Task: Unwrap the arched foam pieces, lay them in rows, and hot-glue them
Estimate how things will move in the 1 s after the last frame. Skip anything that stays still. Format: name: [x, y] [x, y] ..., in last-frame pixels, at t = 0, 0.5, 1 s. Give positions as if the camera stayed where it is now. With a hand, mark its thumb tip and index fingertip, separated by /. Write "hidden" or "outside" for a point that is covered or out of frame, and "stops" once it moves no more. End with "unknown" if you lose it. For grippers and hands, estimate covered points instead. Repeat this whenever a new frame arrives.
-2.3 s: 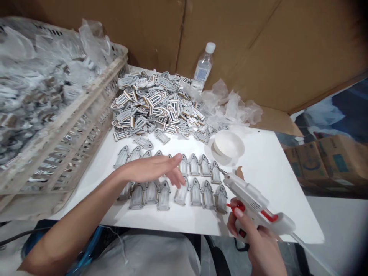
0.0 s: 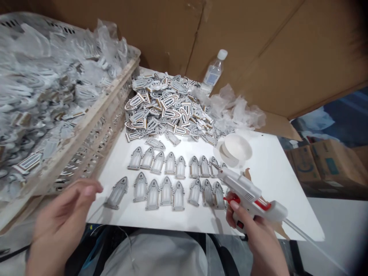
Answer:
white hot glue gun with red trigger: [251, 195] [243, 193] [227, 201]
right hand: [231, 199]/[228, 202] [225, 200]/[223, 206] [210, 209]/[210, 217]

